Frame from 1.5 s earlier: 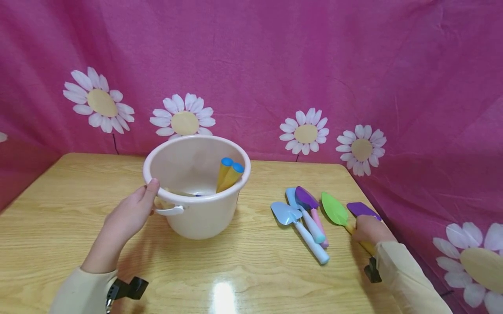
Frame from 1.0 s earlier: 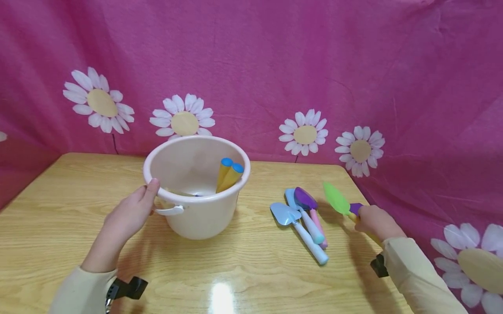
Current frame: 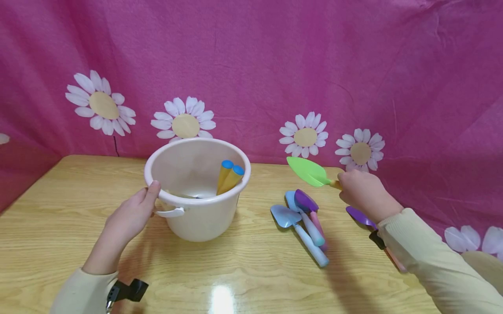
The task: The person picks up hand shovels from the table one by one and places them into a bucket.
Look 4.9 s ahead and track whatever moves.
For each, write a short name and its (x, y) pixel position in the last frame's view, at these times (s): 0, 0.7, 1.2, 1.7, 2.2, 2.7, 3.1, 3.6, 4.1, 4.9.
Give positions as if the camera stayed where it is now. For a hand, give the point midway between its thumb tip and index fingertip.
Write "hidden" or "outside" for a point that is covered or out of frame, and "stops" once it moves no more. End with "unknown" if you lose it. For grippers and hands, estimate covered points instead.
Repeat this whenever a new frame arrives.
green shovel with yellow handle: (331, 183) (285, 157) (256, 153) (227, 165) (220, 181) (220, 181) stops
right hand: (344, 189) (306, 159) (279, 155) (247, 164) (234, 177) (239, 170) (265, 169) (302, 169) (324, 177) (358, 205)

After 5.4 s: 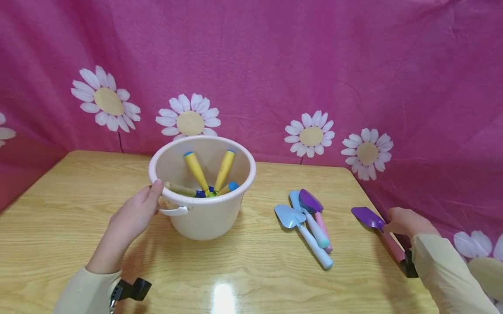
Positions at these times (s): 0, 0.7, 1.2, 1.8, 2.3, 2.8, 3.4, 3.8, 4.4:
purple square shovel with pink handle: (385, 235) (386, 234) (387, 235) (388, 231) (381, 217) (364, 198) (334, 181) (309, 172) (282, 159)

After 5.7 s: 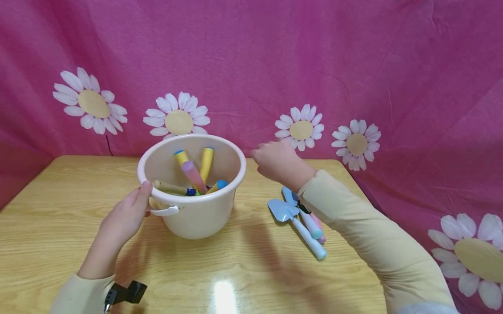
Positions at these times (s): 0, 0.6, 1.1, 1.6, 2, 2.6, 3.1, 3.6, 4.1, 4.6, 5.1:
purple pointed shovel with pink handle: (316, 220) (316, 220) (316, 220) (316, 220) (309, 208) (308, 207) (317, 208) (320, 199) (308, 177) (292, 163) (278, 156)
right hand: (264, 164) (286, 183) (303, 192) (313, 202) (315, 209) (313, 211) (319, 216) (327, 207) (317, 183) (304, 169) (292, 163)

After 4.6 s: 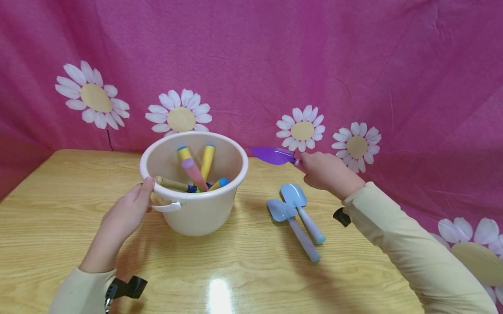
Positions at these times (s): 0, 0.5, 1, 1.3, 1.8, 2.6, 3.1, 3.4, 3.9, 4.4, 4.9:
purple pointed shovel with pink handle: (297, 162) (284, 155) (267, 155) (253, 155) (236, 163) (205, 177) stops
right hand: (305, 169) (293, 163) (281, 157) (270, 152) (244, 159) (266, 168) (286, 189) (297, 197) (309, 212) (310, 221) (315, 220)

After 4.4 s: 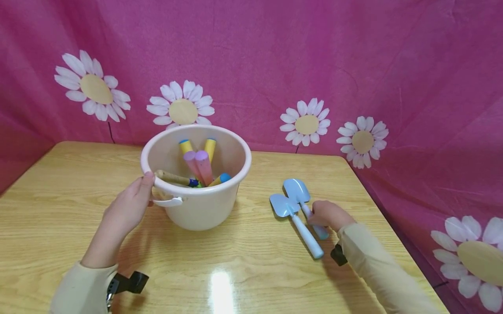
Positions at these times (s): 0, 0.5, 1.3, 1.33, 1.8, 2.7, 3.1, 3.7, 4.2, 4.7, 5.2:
light blue square shovel: (304, 206) (309, 207) (321, 196) (321, 195) (325, 185) (323, 165) (317, 159) (301, 150) (278, 150) (250, 153) (233, 163)
right hand: (314, 217) (319, 216) (330, 206) (330, 205) (337, 195) (339, 175) (335, 168) (322, 158) (303, 152) (269, 147) (251, 150)

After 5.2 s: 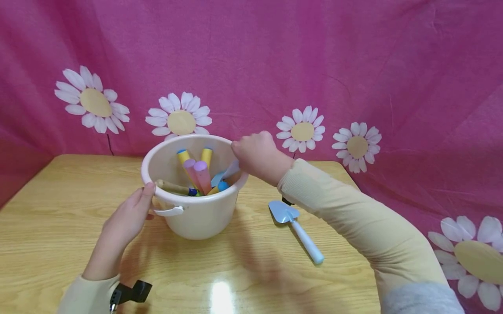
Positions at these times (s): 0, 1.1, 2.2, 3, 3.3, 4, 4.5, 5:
light blue pointed shovel: (297, 227) (297, 227) (299, 225) (314, 210) (316, 198) (306, 176) (304, 167) (297, 154)
right hand: (249, 157) (299, 213) (307, 235) (323, 220) (325, 207) (319, 187) (319, 177) (315, 163)

